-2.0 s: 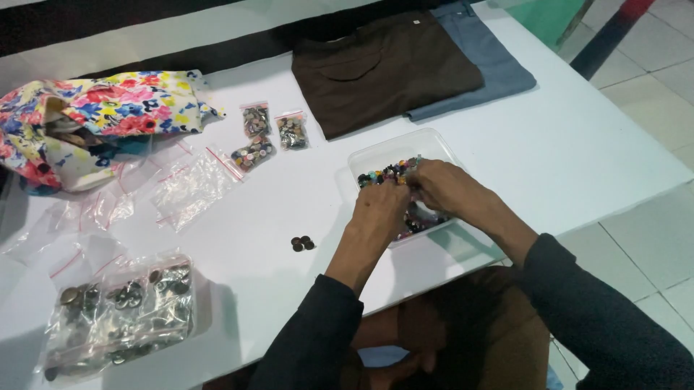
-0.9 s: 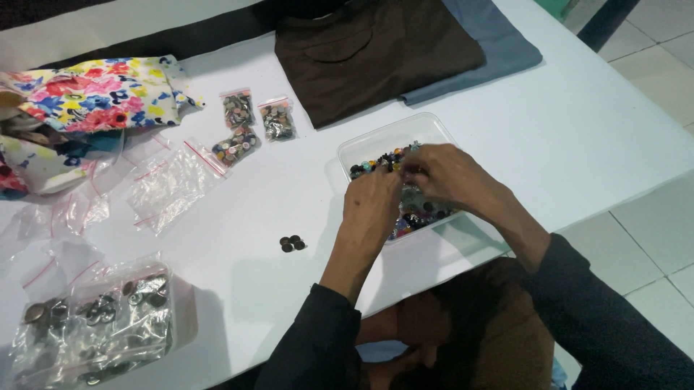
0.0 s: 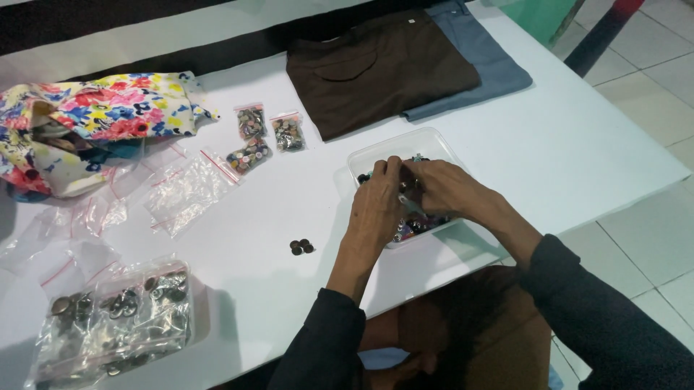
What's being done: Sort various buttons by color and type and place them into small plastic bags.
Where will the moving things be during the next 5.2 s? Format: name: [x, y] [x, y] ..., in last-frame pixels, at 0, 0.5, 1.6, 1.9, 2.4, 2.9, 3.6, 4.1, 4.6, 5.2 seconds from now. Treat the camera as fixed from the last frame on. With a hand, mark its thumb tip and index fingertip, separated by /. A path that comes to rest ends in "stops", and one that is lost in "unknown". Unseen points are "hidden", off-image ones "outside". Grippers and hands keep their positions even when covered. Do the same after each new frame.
left hand: [392, 203]/[399, 172] [388, 198]/[399, 170] [396, 198]/[405, 172] [392, 197]/[405, 178] [400, 194]/[405, 180] [400, 193]/[408, 189] [396, 191]/[403, 184] [392, 192]/[404, 184] [398, 189]/[404, 181] [393, 186]/[397, 174]
right hand: [415, 188]/[411, 185] [406, 207]/[413, 205] [431, 196]/[428, 196] [430, 195]/[426, 198] [419, 189]/[408, 194] [412, 190]/[406, 186] [409, 188]/[414, 191] [414, 185]/[407, 182] [412, 180]/[404, 176] [407, 193]/[411, 193]

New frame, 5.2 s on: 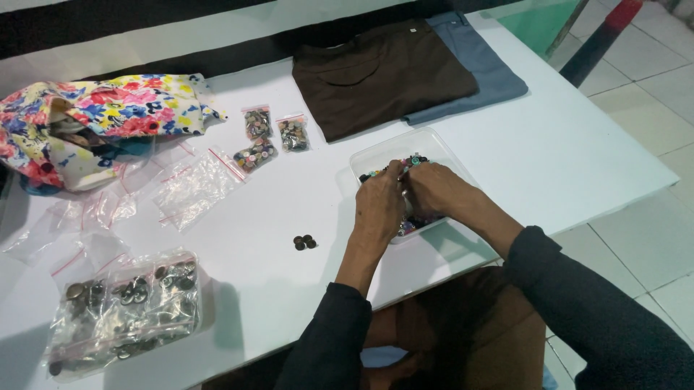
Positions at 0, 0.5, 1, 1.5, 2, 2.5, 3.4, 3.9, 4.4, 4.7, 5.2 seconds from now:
dark round button: hidden hidden hidden hidden hidden hidden hidden hidden [323, 243] [295, 257] [291, 260]
dark round button: hidden hidden hidden hidden hidden hidden hidden hidden [326, 241] [300, 256] [300, 256]
left hand: [397, 188]/[400, 177] [393, 188]/[401, 177] [395, 184]/[401, 175] [395, 185]/[402, 178] [400, 190]/[406, 183] [401, 190]/[410, 185] [401, 182]/[402, 176] [403, 176]/[408, 170] [322, 249]/[321, 245] [292, 263]/[291, 260] [291, 267]/[280, 256]
right hand: [410, 195]/[413, 196] [418, 184]/[412, 187] [410, 189]/[406, 188] [412, 187]/[404, 192] [435, 200]/[437, 200] [435, 220]/[418, 228] [423, 198]/[422, 201] [416, 170]/[405, 165] [334, 239]/[326, 236] [307, 256]/[304, 253] [305, 259]/[307, 242]

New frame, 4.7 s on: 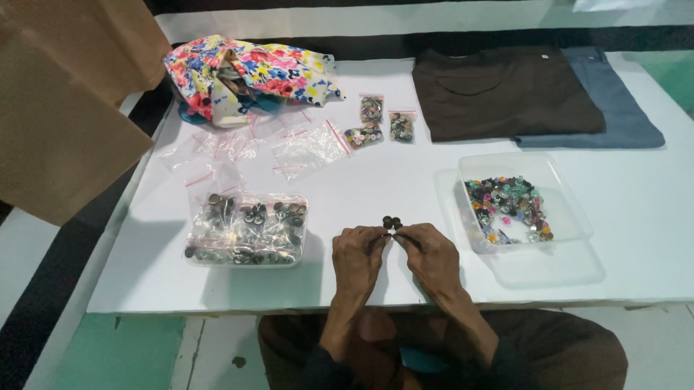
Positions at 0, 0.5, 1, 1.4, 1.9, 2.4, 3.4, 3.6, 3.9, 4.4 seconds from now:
dark round button: [387, 234] [384, 234] [389, 234] [391, 233] [391, 229] [402, 236] stops
dark round button: [395, 234] [395, 234] [398, 234] [399, 233] [401, 229] [394, 228] [416, 234] stops
left hand: [386, 237]/[386, 234] [386, 240]/[380, 227] [388, 238]/[384, 228] [388, 237]/[382, 227] [388, 234]/[385, 222] [382, 235]/[380, 222] [435, 238]/[430, 223] [483, 221]/[493, 208] [489, 213]/[495, 202] [487, 217]/[504, 212]
right hand: [400, 236]/[398, 232] [398, 238]/[403, 223] [400, 238]/[406, 223] [400, 237]/[406, 222] [404, 233]/[410, 220] [399, 228]/[402, 217] [469, 240]/[471, 221] [516, 209]/[501, 202] [501, 239]/[488, 219] [526, 222]/[516, 215]

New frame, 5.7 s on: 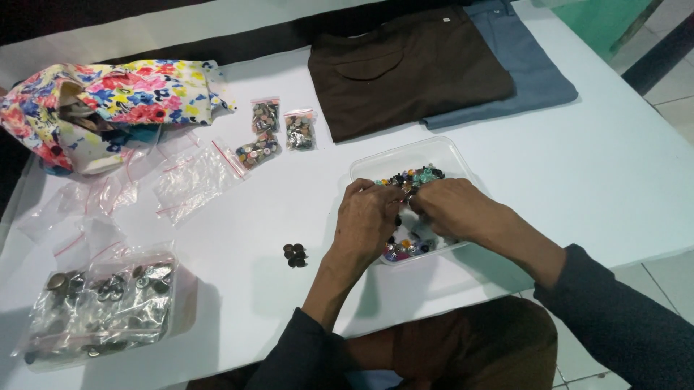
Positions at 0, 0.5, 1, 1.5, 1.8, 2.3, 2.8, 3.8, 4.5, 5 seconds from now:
grey-brown round button: hidden hidden hidden [388, 187] [326, 227] [297, 273] [292, 285] [270, 290] stops
dark round button: hidden hidden hidden [387, 184] [332, 228] [307, 269] [300, 272] [278, 260] stops
left hand: [396, 207]/[403, 199] [398, 206]/[406, 193] [398, 197]/[403, 186] [389, 190]/[396, 180] [338, 234]/[338, 230] [305, 275]/[302, 266] [303, 280]/[299, 284] [288, 298]/[278, 289] [68, 358]/[81, 350] [95, 269]/[101, 246]
right hand: [432, 221]/[427, 211] [418, 199]/[407, 196] [411, 192]/[401, 183] [408, 185]/[400, 169] [364, 228]/[344, 222] [325, 267]/[322, 256] [322, 276]/[320, 264] [323, 277]/[320, 263] [133, 246]/[143, 238] [150, 238]/[144, 228]

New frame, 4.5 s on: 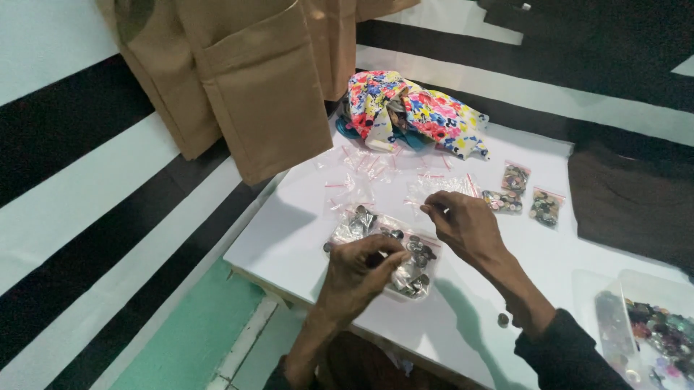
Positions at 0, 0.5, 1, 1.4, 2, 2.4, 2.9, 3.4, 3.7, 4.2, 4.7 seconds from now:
small clear zip bag: [374, 200] [374, 200] [382, 199] [398, 193] [463, 195] [529, 191] [530, 222] [553, 231] [565, 236] [569, 231] [557, 240]
left hand: [406, 255]/[407, 255] [354, 203]/[363, 191] [368, 208]/[371, 192] [376, 189]/[377, 187] [435, 183]/[438, 179] [504, 193]/[493, 187] [504, 215]/[497, 217] [531, 227]/[521, 233] [535, 240]/[526, 239] [525, 237]/[526, 233] [516, 243]/[518, 235]
right hand: [424, 208]/[425, 206] [390, 205]/[386, 195] [388, 205]/[383, 205] [408, 190]/[405, 185] [465, 175]/[465, 172] [533, 173]/[534, 172] [545, 195]/[552, 187] [529, 245]/[525, 232] [548, 248]/[537, 240] [546, 254]/[542, 246] [547, 265]/[535, 260]

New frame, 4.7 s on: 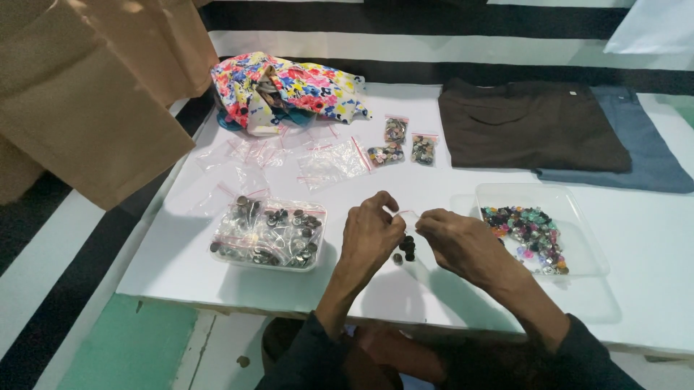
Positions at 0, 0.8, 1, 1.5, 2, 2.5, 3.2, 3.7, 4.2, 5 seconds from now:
small clear zip bag: [407, 220] [408, 225] [408, 226] [391, 221] [391, 220] [387, 219] [389, 226] [393, 226] [383, 218] [393, 223]
dark round button: [411, 248] [411, 248] [411, 248] [411, 248] [414, 235] [414, 215] [384, 208] hidden hidden hidden
dark round button: [402, 235] [402, 235] [402, 235] [402, 235] [402, 235] [402, 235] [402, 235] [402, 235] [395, 230] [396, 206]
left hand: [394, 221]/[397, 212] [405, 230]/[407, 228] [399, 233]/[403, 231] [380, 226]/[382, 227] [380, 225]/[379, 231] [374, 226]/[375, 230] [388, 229]/[387, 228] [386, 229]/[385, 230] [372, 224]/[369, 230] [388, 223]/[387, 229]
right hand: [427, 232]/[417, 229] [419, 240]/[411, 226] [421, 239]/[409, 225] [422, 238]/[408, 231] [420, 239]/[413, 237] [430, 222]/[421, 216] [407, 217]/[395, 208] [410, 209]/[400, 201] [402, 228]/[397, 232] [402, 203]/[390, 194]

